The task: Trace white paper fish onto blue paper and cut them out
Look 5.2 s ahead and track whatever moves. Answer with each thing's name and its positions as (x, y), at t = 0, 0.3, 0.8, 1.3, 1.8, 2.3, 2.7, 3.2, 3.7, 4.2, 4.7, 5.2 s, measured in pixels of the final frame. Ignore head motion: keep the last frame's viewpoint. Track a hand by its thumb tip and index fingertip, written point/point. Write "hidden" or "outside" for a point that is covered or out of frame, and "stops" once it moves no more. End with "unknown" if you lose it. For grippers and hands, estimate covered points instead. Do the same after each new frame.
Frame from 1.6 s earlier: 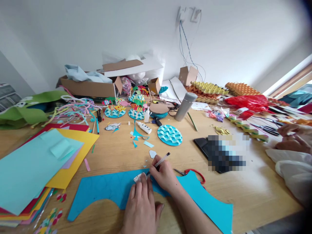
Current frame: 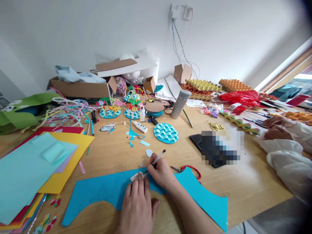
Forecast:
pen with black tip: (156, 161) (157, 159) (157, 161) (162, 166) (164, 166) (163, 170) (163, 171) stops
left hand: (152, 195)/(147, 178) (152, 194)/(147, 178) (143, 188)/(147, 176) (139, 188)/(147, 179) (135, 185)/(147, 181) (139, 183)/(148, 178) (140, 183)/(148, 177) (139, 183)/(148, 178) (139, 183)/(147, 178) (137, 183)/(147, 179) (139, 186)/(146, 178) (139, 191)/(147, 176)
right hand: (150, 165)/(153, 167) (152, 164)/(154, 166) (152, 164)/(154, 166) (152, 166)/(156, 170) (152, 166)/(156, 170) (152, 168)/(157, 173) (154, 168)/(157, 174) (154, 168)/(157, 175) (153, 170)/(158, 176) stops

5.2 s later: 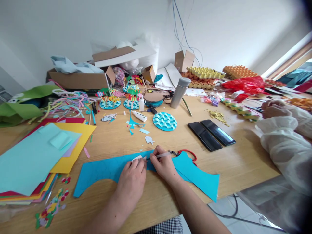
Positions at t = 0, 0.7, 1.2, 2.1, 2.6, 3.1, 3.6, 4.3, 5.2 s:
pen with black tip: (160, 155) (161, 156) (161, 155) (161, 155) (161, 156) (172, 158) (164, 156) (158, 163) (158, 161)
white paper fish template: (138, 159) (138, 159) (138, 159) (138, 159) (138, 159) (143, 159) (142, 164) stops
left hand: (139, 171)/(146, 159) (138, 171)/(146, 161) (138, 171)/(146, 161) (139, 172)/(147, 162) (140, 171)/(147, 161) (136, 163)/(149, 162) (139, 163)/(149, 164) stops
right hand: (151, 155)/(155, 159) (153, 155)/(155, 159) (153, 156)/(155, 159) (154, 156)/(156, 158) (154, 156)/(156, 159) (159, 151)/(163, 159) (150, 156)/(156, 158) (145, 161)/(150, 166) (147, 160)/(150, 166)

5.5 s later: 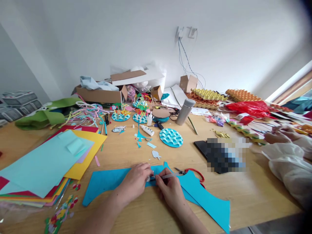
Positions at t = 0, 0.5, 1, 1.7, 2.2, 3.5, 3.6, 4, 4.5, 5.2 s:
pen with black tip: (165, 176) (167, 174) (167, 174) (166, 177) (167, 176) (168, 179) (167, 181) (165, 185) (164, 185) (161, 187)
right hand: (155, 173)/(158, 180) (154, 172)/(158, 179) (155, 171)/(158, 177) (155, 173)/(157, 180) (157, 172)/(159, 180) (155, 176)/(158, 182) (154, 178)/(157, 184) (154, 180)/(157, 188) (153, 181)/(155, 189) (148, 185)/(149, 188)

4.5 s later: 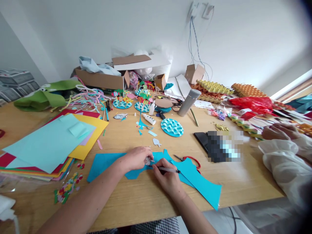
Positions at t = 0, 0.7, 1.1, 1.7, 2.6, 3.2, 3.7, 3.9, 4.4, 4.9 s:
pen with black tip: (164, 169) (162, 171) (161, 173) (167, 167) (162, 166) (163, 141) (147, 143) (147, 144) stops
left hand: (146, 161)/(152, 162) (145, 161)/(153, 161) (145, 161)/(152, 161) (146, 161)/(153, 161) (155, 174)/(155, 166) (165, 176)/(155, 163) (165, 180)/(156, 163) (166, 181)/(156, 163) (165, 182)/(156, 164) (168, 184)/(156, 164)
right hand: (154, 165)/(156, 172) (150, 168)/(150, 171) (148, 168)/(148, 170) (162, 159)/(158, 153) (158, 159)/(156, 165) (155, 137)/(148, 139) (139, 142)/(144, 151) (139, 143)/(144, 152) (138, 144)/(143, 152) (137, 145)/(143, 153)

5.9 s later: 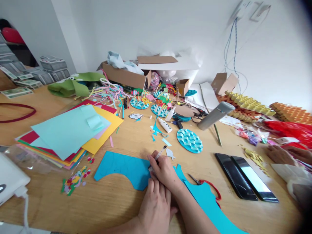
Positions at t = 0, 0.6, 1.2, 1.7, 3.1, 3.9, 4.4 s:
pen with black tip: (157, 157) (158, 157) (157, 159) (156, 159) (168, 191) stops
white paper fish template: (152, 172) hidden hidden hidden (158, 171) stops
left hand: (177, 207)/(167, 180) (176, 206)/(166, 180) (176, 205)/(166, 181) (176, 206)/(167, 182) (153, 171)/(163, 166) stops
right hand: (149, 156)/(154, 166) (149, 157)/(153, 167) (148, 159)/(151, 167) (148, 160)/(151, 168) (158, 183)/(155, 182) (157, 182)/(153, 181) (160, 184)/(157, 186)

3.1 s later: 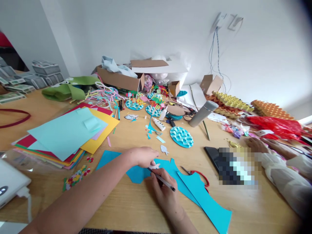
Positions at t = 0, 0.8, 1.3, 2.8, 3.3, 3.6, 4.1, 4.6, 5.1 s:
pen with black tip: (163, 181) (161, 180) (163, 180) (181, 180) (179, 178) (182, 178) (166, 144) (175, 148) (173, 149)
left hand: (149, 165)/(158, 160) (148, 165)/(158, 160) (147, 166)/(157, 162) (150, 165)/(158, 165) (136, 140)/(136, 136) (135, 144)/(137, 139) (137, 147)/(141, 141) stops
right hand: (154, 175)/(151, 174) (153, 174)/(149, 174) (155, 175)/(153, 178) (174, 170)/(172, 166) (173, 168)/(170, 165) (174, 170)/(173, 166) (159, 150)/(158, 139) (170, 142)/(170, 137) (170, 147)/(164, 147)

